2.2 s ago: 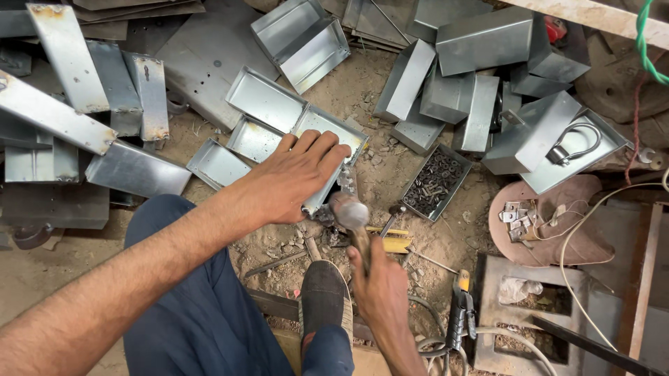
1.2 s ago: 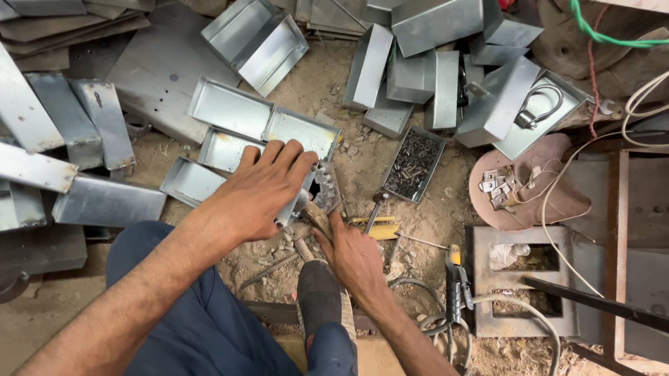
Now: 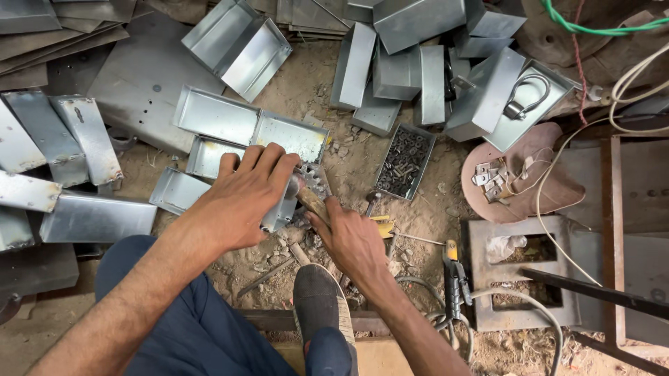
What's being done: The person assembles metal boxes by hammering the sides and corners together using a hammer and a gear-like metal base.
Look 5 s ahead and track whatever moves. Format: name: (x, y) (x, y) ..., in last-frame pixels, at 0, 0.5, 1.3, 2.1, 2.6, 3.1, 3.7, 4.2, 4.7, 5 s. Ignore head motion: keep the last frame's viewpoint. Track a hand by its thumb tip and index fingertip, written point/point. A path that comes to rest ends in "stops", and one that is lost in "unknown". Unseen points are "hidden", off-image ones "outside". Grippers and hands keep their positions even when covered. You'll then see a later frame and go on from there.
ball-peen hammer with wooden handle: (310, 201) (310, 200) (324, 229) (326, 229) (313, 211) (315, 223) (322, 216) (331, 215) (321, 217) (311, 214)
open galvanized metal box: (279, 204) (278, 202) (225, 183) (279, 205) (279, 210) (273, 201) (240, 204) (251, 195) (221, 218) (218, 214)
left hand: (259, 230)/(295, 154) (256, 239)/(292, 156) (198, 211)/(201, 135) (246, 235)/(289, 158) (245, 235)/(286, 160) (244, 236)/(279, 153) (230, 247)/(230, 167) (231, 241)/(248, 154) (255, 235)/(268, 162) (259, 237)/(262, 167)
right hand: (312, 214)/(333, 215) (307, 213)/(329, 216) (325, 244)/(345, 246) (327, 243)/(347, 247) (312, 226)/(336, 224) (316, 237)/(337, 236) (319, 233)/(339, 228) (327, 232)/(344, 231) (312, 226)/(328, 210) (301, 221)/(313, 201)

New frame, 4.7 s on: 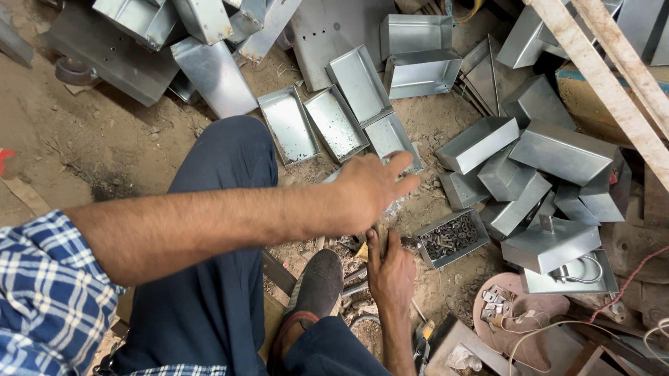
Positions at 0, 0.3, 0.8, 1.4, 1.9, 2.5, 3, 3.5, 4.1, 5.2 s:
ball-peen hammer with wooden handle: (380, 236) (380, 228) (374, 211) (369, 209) (370, 213) (398, 240) (386, 248) (385, 246) (388, 271) (382, 224)
open galvanized metal box: (334, 178) (336, 173) (361, 187) (361, 194) (365, 195) (318, 164) (302, 155) (320, 166) (375, 188) (383, 194)
left hand: (347, 212)/(407, 171) (351, 216)/(400, 171) (320, 208)/(393, 150) (323, 211)/(380, 162) (335, 205)/(384, 163) (295, 197)/(314, 123) (278, 209)/(254, 117) (289, 216)/(272, 126) (332, 211)/(404, 160) (334, 207)/(418, 175)
right hand: (370, 237)/(387, 235) (370, 228)/(387, 220) (365, 223)/(382, 228) (359, 218)/(375, 226) (360, 219)/(377, 221) (387, 242)/(392, 250) (376, 259)/(383, 262) (377, 256)/(384, 262) (380, 280)/(388, 288) (375, 227)/(383, 241)

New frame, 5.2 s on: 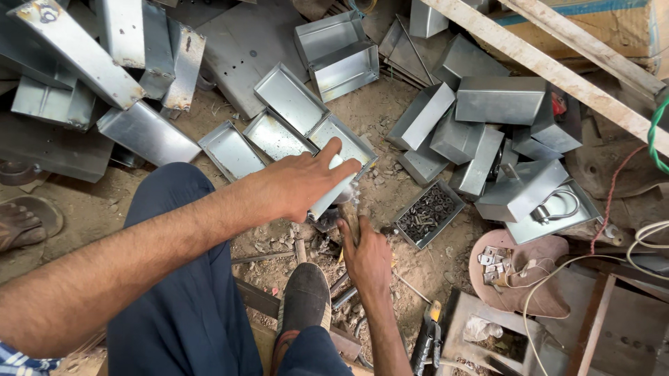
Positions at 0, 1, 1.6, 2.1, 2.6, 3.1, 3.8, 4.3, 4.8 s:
ball-peen hammer with wooden handle: (350, 219) (354, 233) (360, 236) (362, 236) (361, 240) (360, 230) (347, 221) (355, 216) (358, 233)
open galvanized metal box: (330, 191) (334, 185) (280, 176) (281, 174) (323, 186) (333, 192) (331, 189) (335, 189) (255, 170)
left hand: (289, 217)/(356, 164) (291, 215)/(351, 159) (239, 203)/(247, 132) (243, 202)/(251, 129) (300, 222)/(337, 151) (307, 222)/(350, 159) (305, 220)/(348, 154) (310, 222)/(348, 156) (248, 202)/(206, 133)
right hand: (343, 224)/(357, 234) (349, 246)/(359, 256) (352, 248)/(374, 245) (353, 249)/(365, 255) (352, 256)/(368, 258) (353, 250)/(369, 247) (345, 231)/(356, 239) (347, 236)/(363, 234) (352, 247)/(363, 249)

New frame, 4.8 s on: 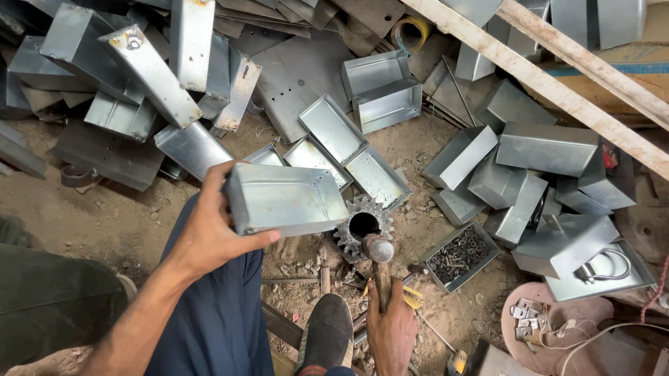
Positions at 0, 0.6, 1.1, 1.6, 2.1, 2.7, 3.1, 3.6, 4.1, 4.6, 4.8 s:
ball-peen hammer with wooden handle: (382, 272) (373, 254) (367, 250) (371, 247) (370, 244) (380, 261) (385, 256) (376, 264) (373, 268) (374, 262) (374, 260)
open galvanized metal box: (286, 198) (307, 124) (318, 129) (327, 131) stops
left hand: (279, 238)/(246, 165) (315, 143)/(263, 118) (321, 156)/(283, 117) (320, 165)/(278, 128) (366, 210)/(357, 182) (398, 209)/(395, 201) (390, 210)/(398, 193) (387, 233)/(389, 197) (375, 254)/(392, 200) stops
right hand: (375, 287)/(386, 289) (369, 275)/(390, 271) (361, 273)/(382, 269) (362, 273)/(389, 265) (365, 273)/(393, 260) (371, 274)/(389, 267) (378, 279)/(395, 273) (441, 314)/(439, 305) outside outside outside

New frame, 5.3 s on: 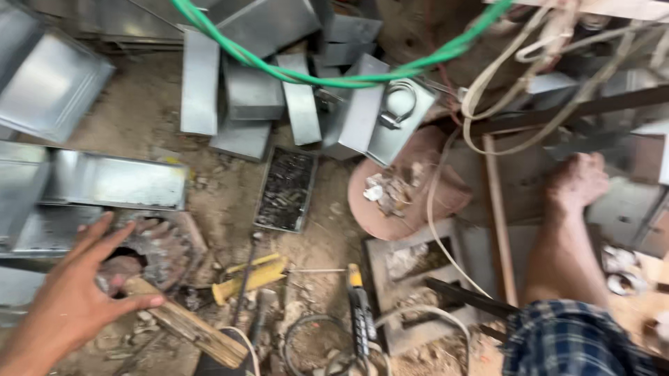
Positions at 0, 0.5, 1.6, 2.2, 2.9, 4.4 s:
ball-peen hammer with wooden handle: (172, 313) (173, 317) hidden (154, 315) (175, 281) (229, 309)
galvanized metal box with rust spot: (591, 148) (517, 161) outside outside outside outside
galvanized metal box: (651, 151) (580, 159) (485, 234) stops
left hand: (165, 298)/(135, 219) (164, 299)/(131, 223) outside/(9, 311) outside outside outside
right hand: (565, 172)/(571, 171) (517, 167)/(529, 178) outside (157, 352)/(189, 300) (185, 327)/(212, 320) (236, 352)/(262, 346)

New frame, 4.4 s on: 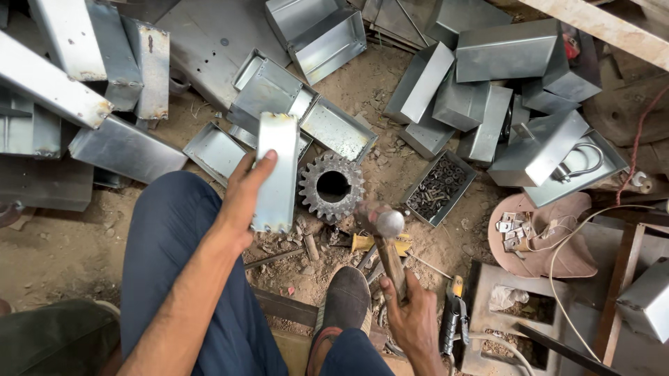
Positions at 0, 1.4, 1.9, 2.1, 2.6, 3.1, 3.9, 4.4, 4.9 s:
ball-peen hammer with wooden handle: (387, 248) (362, 185) (369, 225) (371, 227) (399, 205) (361, 199) (357, 193) (347, 170) (357, 165)
galvanized metal box with rust spot: (275, 172) (240, 145) (276, 177) (292, 197) (301, 204) (307, 208) stops
left hand: (274, 157)/(267, 150) (202, 137)/(240, 131) (277, 180)/(269, 166) (308, 206)/(287, 179) (318, 221)/(284, 175) stops
right hand: (387, 279)/(393, 288) (359, 226)/(365, 231) (364, 261)/(380, 263) (366, 259)/(381, 253) (386, 247)/(396, 258) (361, 238)/(379, 249) (360, 227)/(379, 228) (349, 211)/(372, 210) (358, 206)/(368, 218)

